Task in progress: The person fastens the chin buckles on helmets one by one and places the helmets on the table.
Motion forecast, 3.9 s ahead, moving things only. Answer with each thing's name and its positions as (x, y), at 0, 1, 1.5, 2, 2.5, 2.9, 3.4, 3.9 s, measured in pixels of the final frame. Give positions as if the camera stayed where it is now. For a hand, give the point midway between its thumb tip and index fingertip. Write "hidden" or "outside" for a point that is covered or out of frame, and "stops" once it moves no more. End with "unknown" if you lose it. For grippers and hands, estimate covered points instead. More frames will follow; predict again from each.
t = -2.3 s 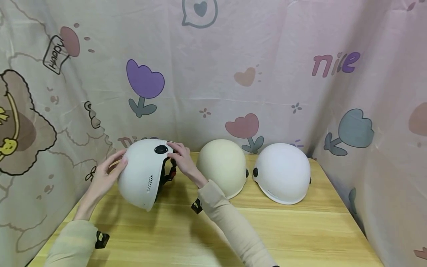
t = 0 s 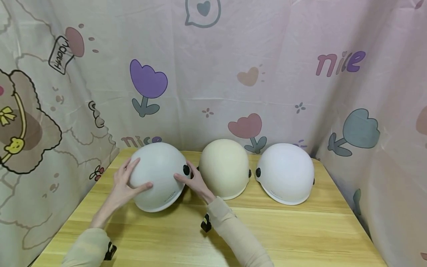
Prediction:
left hand: (138, 173) (143, 174) (144, 174) (146, 173) (146, 171) (146, 169) stops
right hand: (175, 167) (172, 174) (171, 174) (171, 174) (172, 173) (173, 174) (175, 176) (178, 176)

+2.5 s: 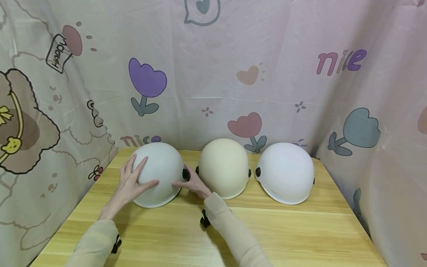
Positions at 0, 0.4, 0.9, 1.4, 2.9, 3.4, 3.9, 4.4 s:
left hand: (145, 171) (145, 169) (145, 167) (145, 166) (188, 165) (193, 168) stops
right hand: (171, 173) (172, 174) (175, 176) (177, 176) (241, 159) (241, 161) stops

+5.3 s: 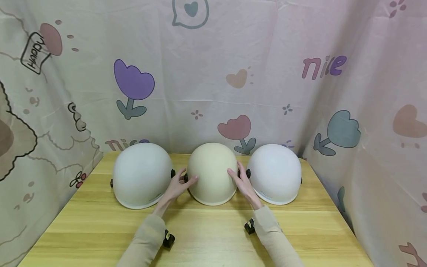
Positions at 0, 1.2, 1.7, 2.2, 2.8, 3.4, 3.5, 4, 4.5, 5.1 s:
left hand: (186, 173) (178, 170) (178, 167) (175, 165) (178, 160) (181, 153) (181, 153) (187, 152) (194, 152) (200, 155)
right hand: (230, 165) (231, 165) (232, 164) (232, 163) (230, 161) (225, 162) (225, 162) (222, 161) stops

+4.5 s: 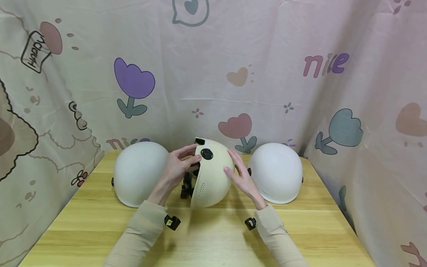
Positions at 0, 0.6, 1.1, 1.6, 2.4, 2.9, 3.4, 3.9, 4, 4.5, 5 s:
left hand: (194, 151) (201, 154) (194, 160) (189, 169) (186, 174) (182, 171) (178, 168) (177, 169) stops
right hand: (223, 159) (222, 162) (221, 161) (220, 162) (228, 163) (230, 168) (230, 173) (231, 173) (230, 172) (229, 165) (220, 154)

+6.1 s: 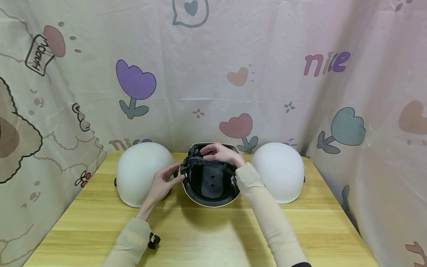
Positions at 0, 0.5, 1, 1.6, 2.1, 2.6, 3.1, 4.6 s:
right hand: (197, 156) (194, 158) (195, 160) (202, 153) (208, 151) (214, 157) (217, 161) (217, 166)

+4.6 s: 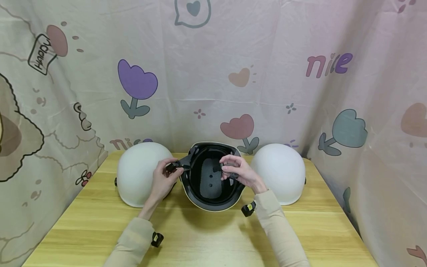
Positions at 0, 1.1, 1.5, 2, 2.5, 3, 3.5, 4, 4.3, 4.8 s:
left hand: (174, 165) (197, 160) (198, 168) (198, 171) (199, 175) (201, 180) (201, 183) (200, 184) (201, 186) (199, 179)
right hand: (217, 167) (218, 166) (217, 165) (215, 165) (214, 168) (212, 173) (212, 174) (211, 176) (209, 179) (212, 171)

